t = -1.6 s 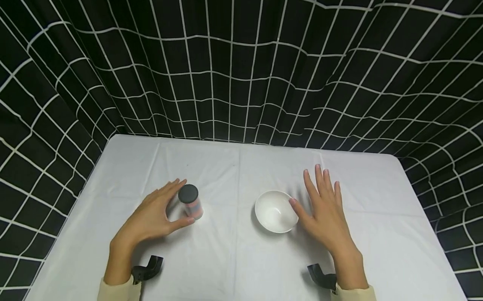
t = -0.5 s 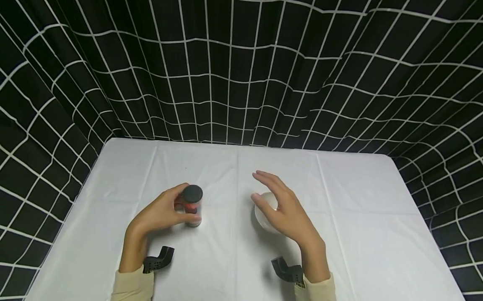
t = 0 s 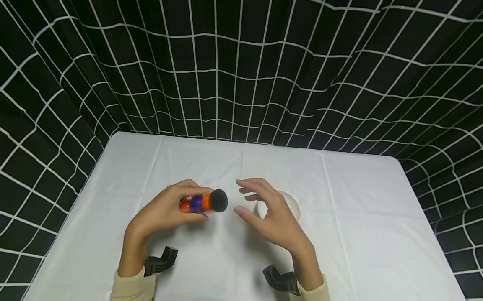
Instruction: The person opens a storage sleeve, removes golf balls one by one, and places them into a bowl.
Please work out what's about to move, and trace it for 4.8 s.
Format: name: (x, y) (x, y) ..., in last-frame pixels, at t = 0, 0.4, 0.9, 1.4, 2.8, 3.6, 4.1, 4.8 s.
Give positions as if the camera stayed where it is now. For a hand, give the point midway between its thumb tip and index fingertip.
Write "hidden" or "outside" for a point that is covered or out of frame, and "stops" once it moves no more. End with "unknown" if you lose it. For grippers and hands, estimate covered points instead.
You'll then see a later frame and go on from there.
clear plastic storage sleeve: (198, 203) (205, 205) (207, 209) (211, 214) (209, 210) stops
black sleeve cap: (218, 201) (227, 204) (231, 214) (235, 221) (235, 212) (233, 207) (234, 206) (234, 210)
orange golf ball: (208, 201) (217, 204) (220, 211) (224, 218) (224, 212) (223, 206) (224, 205) (224, 209)
blue golf ball: (196, 203) (203, 205) (205, 209) (210, 214) (207, 210) (206, 205) (207, 204) (207, 208)
orange golf ball: (186, 205) (190, 205) (192, 207) (197, 211) (194, 210) (194, 205) (194, 204) (195, 208)
left hand: (224, 202) (227, 202) (229, 207) (232, 214) (231, 208) (230, 204) (230, 202) (230, 206)
right hand: (247, 192) (241, 201) (240, 210) (243, 217) (243, 209) (242, 204) (243, 204) (241, 207)

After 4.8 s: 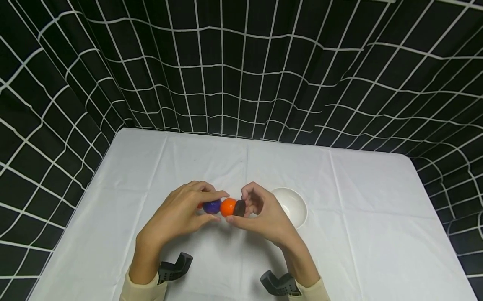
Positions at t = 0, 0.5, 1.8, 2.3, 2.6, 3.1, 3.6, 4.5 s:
clear plastic storage sleeve: (213, 205) (212, 205) (211, 222) (208, 226) (209, 227) (206, 221) (204, 208) (206, 205)
black sleeve cap: (239, 208) (239, 208) (237, 227) (234, 233) (234, 235) (233, 226) (233, 209) (234, 203)
orange golf ball: (229, 207) (228, 207) (225, 225) (222, 231) (221, 232) (221, 224) (221, 208) (223, 204)
blue golf ball: (212, 206) (211, 205) (210, 221) (207, 225) (207, 226) (205, 220) (203, 208) (205, 205)
orange golf ball: (200, 206) hidden (196, 219) (193, 222) (194, 223) (190, 219) (190, 209) (192, 208)
left hand: (235, 204) (236, 204) (235, 222) (232, 228) (231, 228) (230, 220) (229, 206) (230, 201)
right hand: (247, 205) (247, 204) (245, 225) (241, 231) (239, 233) (241, 224) (243, 207) (245, 199)

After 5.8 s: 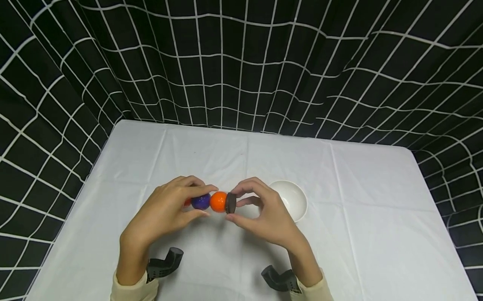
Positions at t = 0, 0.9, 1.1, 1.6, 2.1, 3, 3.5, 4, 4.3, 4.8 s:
clear plastic storage sleeve: (202, 201) (204, 201) (201, 202) (201, 205) (203, 207) (199, 207) (198, 191) (196, 188) stops
black sleeve cap: (231, 203) (232, 201) (229, 203) (231, 206) (233, 209) (231, 207) (236, 191) (225, 205) (230, 208) (230, 206)
orange golf ball: (219, 201) (220, 201) (218, 203) (219, 205) (220, 208) (216, 207) (210, 188) (207, 183) stops
blue golf ball: (201, 201) (202, 201) (200, 202) (200, 204) (202, 207) (197, 207) (195, 193) (192, 189) stops
orange golf ball: (187, 202) (186, 203) (186, 204) (186, 206) (188, 209) (182, 208) (180, 198) (178, 196) (178, 195) (177, 192)
left hand: (226, 199) (227, 199) (226, 201) (226, 202) (229, 207) (224, 205) (220, 190) (217, 186) stops
right hand: (241, 203) (241, 201) (240, 202) (240, 203) (244, 208) (242, 206) (245, 190) (234, 199) (239, 203) (237, 200)

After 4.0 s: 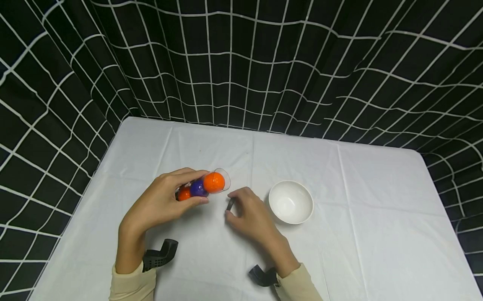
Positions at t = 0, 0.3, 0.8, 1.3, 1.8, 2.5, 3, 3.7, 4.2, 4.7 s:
clear plastic storage sleeve: (203, 186) (203, 186) (202, 184) (204, 182) (210, 184) (218, 177) (218, 178) (210, 176) (205, 177) (205, 181)
orange golf ball: (214, 182) (213, 181) (215, 180) (217, 180) (225, 185) (238, 182) (239, 182) (270, 182) (288, 186) (291, 190)
blue golf ball: (198, 188) (199, 187) (198, 185) (199, 183) (206, 184) (218, 178) (220, 178) (206, 177) (201, 179) (201, 181)
orange golf ball: (185, 194) (185, 194) (184, 190) (185, 188) (191, 187) (200, 172) (202, 172) (191, 185) (188, 187) (187, 184)
left hand: (223, 186) (224, 185) (222, 182) (224, 181) (231, 182) (233, 177) (235, 177) (228, 173) (223, 174) (223, 178)
right hand: (240, 199) (245, 203) (243, 199) (250, 185) (251, 184) (252, 181) (254, 180) (279, 178) (294, 184) (296, 187)

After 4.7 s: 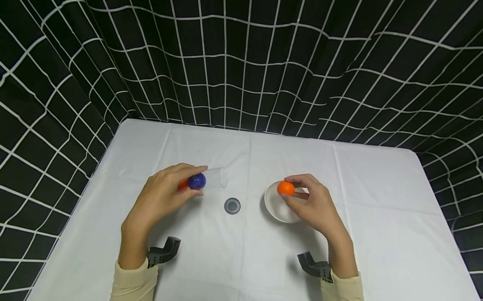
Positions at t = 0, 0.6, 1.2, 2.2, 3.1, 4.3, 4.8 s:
clear plastic storage sleeve: (201, 181) (199, 180) (199, 179) (218, 185) (215, 182) (209, 182) (204, 180)
orange golf ball: (286, 189) (284, 196) (279, 210) stops
blue golf ball: (197, 181) (195, 180) (196, 180) (214, 186) (232, 187) (265, 185) (293, 188)
orange golf ball: (183, 184) (181, 184) (181, 184) (201, 178) (213, 182) (197, 182) (189, 183)
left hand: (219, 178) (218, 177) (219, 176) (236, 184) (234, 181) (229, 179) (226, 177)
right hand: (291, 186) (291, 192) (292, 184) (258, 184) (253, 185) (277, 179) (299, 183)

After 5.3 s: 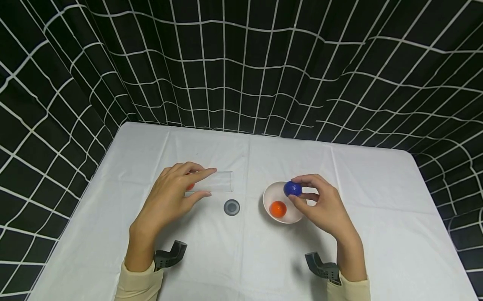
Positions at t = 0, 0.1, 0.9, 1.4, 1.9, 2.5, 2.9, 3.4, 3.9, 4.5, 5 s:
clear plastic storage sleeve: (205, 182) (205, 182) (207, 184) (206, 185) (208, 185) (212, 187) (214, 187) (212, 186) (209, 183) (214, 181) (206, 181)
blue golf ball: (293, 190) (293, 190) (294, 194) (281, 199) stops
orange golf ball: (190, 186) (190, 186) (192, 187) (192, 187) (193, 185) (199, 186) (204, 186) (240, 189) (257, 183) (272, 194) (274, 197)
right hand: (297, 187) (297, 188) (296, 191) (296, 187) (281, 185) (264, 183) (252, 186) (251, 184) (267, 181) (280, 192) (279, 196)

